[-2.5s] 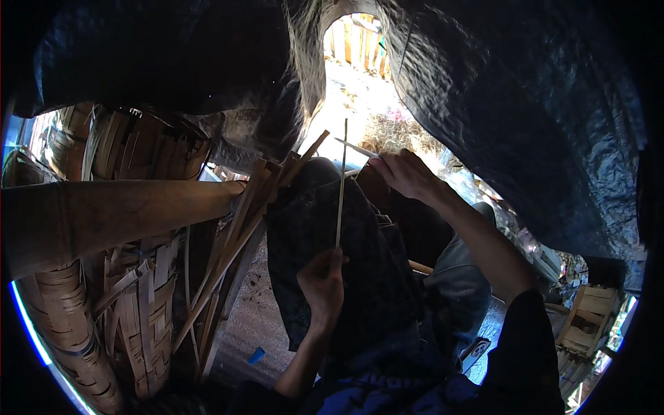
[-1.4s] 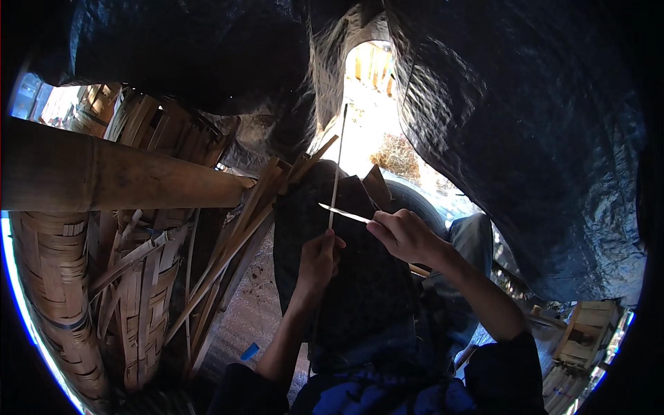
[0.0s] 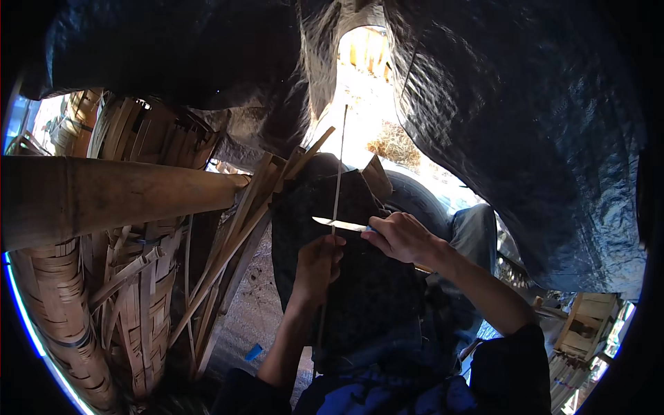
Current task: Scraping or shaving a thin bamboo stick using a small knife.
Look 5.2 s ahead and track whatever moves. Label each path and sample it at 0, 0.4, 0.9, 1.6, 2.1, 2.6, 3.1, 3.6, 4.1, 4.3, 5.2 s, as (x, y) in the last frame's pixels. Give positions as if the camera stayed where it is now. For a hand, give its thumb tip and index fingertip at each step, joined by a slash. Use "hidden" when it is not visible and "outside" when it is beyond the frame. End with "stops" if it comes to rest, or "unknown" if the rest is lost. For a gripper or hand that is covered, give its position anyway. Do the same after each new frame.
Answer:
thin bamboo stick: (333, 230) (333, 230) (337, 232) (342, 227) (340, 222) (344, 230) (345, 228) (355, 206) (346, 213) (343, 215) (353, 213)
small knife with blue handle: (355, 227) (352, 210) (373, 144) (371, 146) (364, 231) (366, 199) (386, 108) (378, 142) (365, 228) (363, 228) (398, 95)
left hand: (332, 237)/(345, 242) (332, 239)/(344, 244) (334, 245)/(345, 251) (339, 242)/(351, 249) (336, 237)/(352, 248) (340, 242)/(356, 252) (342, 245)/(357, 255) (341, 238)/(354, 242) (344, 237)/(354, 240) (340, 241)/(348, 242) (345, 244)/(355, 247)
right hand: (365, 237)/(381, 233) (358, 220)/(378, 216) (371, 145)/(384, 150) (359, 168)/(358, 177) (372, 241)/(389, 236) (373, 213)/(391, 212) (392, 116)/(403, 129) (364, 161)/(360, 174) (379, 245)/(384, 229) (376, 239)/(390, 229) (386, 100)/(393, 119)

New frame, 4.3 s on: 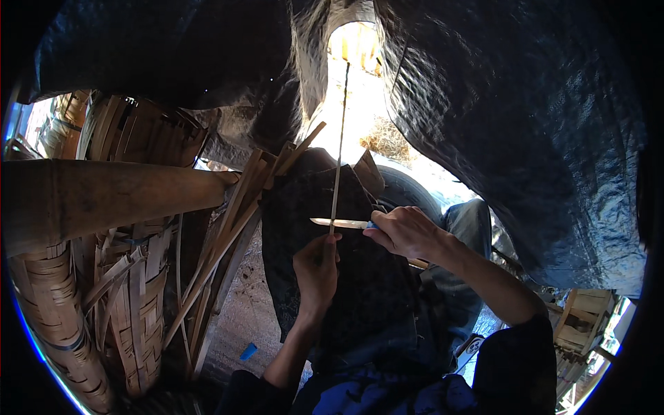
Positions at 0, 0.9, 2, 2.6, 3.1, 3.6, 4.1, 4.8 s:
thin bamboo stick: (334, 211) (344, 208) (339, 207) (332, 206) (326, 204) (327, 201) (323, 208) (354, 234)
small knife with blue handle: (355, 224) (388, 89) (355, 227) (348, 221) (344, 211) (341, 192) (333, 166) (376, 118)
left hand: (331, 238)/(340, 238) (336, 240)/(347, 244) (329, 232)/(347, 248) (327, 231)/(343, 244) (324, 225)/(341, 235) (324, 216)/(341, 228) (321, 219)/(338, 230) (344, 268)/(360, 282)
right hand: (368, 235)/(382, 225) (377, 94)/(383, 114) (367, 242)/(381, 232) (355, 232)/(374, 221) (350, 223)/(373, 213) (349, 204)/(367, 195) (343, 174)/(360, 170) (370, 116)/(385, 125)

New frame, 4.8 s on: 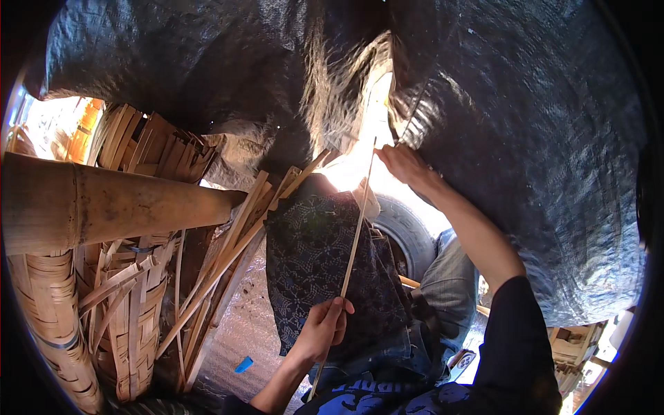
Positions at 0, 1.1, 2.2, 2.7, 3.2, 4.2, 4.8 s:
thin bamboo stick: (350, 268) (331, 248) (333, 246) (335, 241) (327, 241) (332, 239) (332, 253)
small knife with blue handle: (381, 151) (360, 245) (344, 244) (350, 258) (343, 255) (353, 239) (346, 208)
left hand: (338, 299)/(351, 312) (326, 263)/(338, 268) (328, 266)/(339, 268) (333, 267)/(338, 264) (328, 266)/(332, 262) (322, 262)/(338, 271) (328, 271)/(339, 283)
right hand: (375, 150)/(389, 159) (375, 250)/(388, 248) (353, 256)/(368, 256) (359, 267)/(375, 263) (351, 262)/(369, 253) (367, 252)/(377, 255) (354, 223)/(371, 220)

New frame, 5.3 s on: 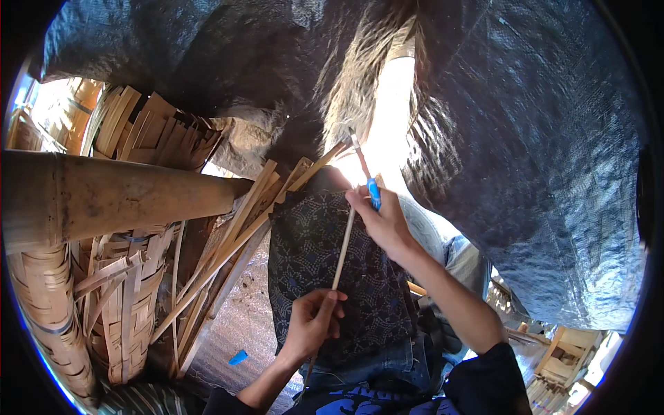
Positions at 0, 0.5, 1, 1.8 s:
thin bamboo stick: (341, 259) (344, 236) (336, 234) (346, 232)
small knife with blue handle: (366, 171) (366, 237) (358, 245) (362, 239)
left hand: (332, 292)/(343, 297) (340, 244)/(352, 250) (334, 255)/(345, 259) (341, 248)/(354, 253)
right hand: (352, 188)/(351, 197) (385, 249)/(392, 251) (369, 257)/(390, 250) (368, 252)/(388, 247)

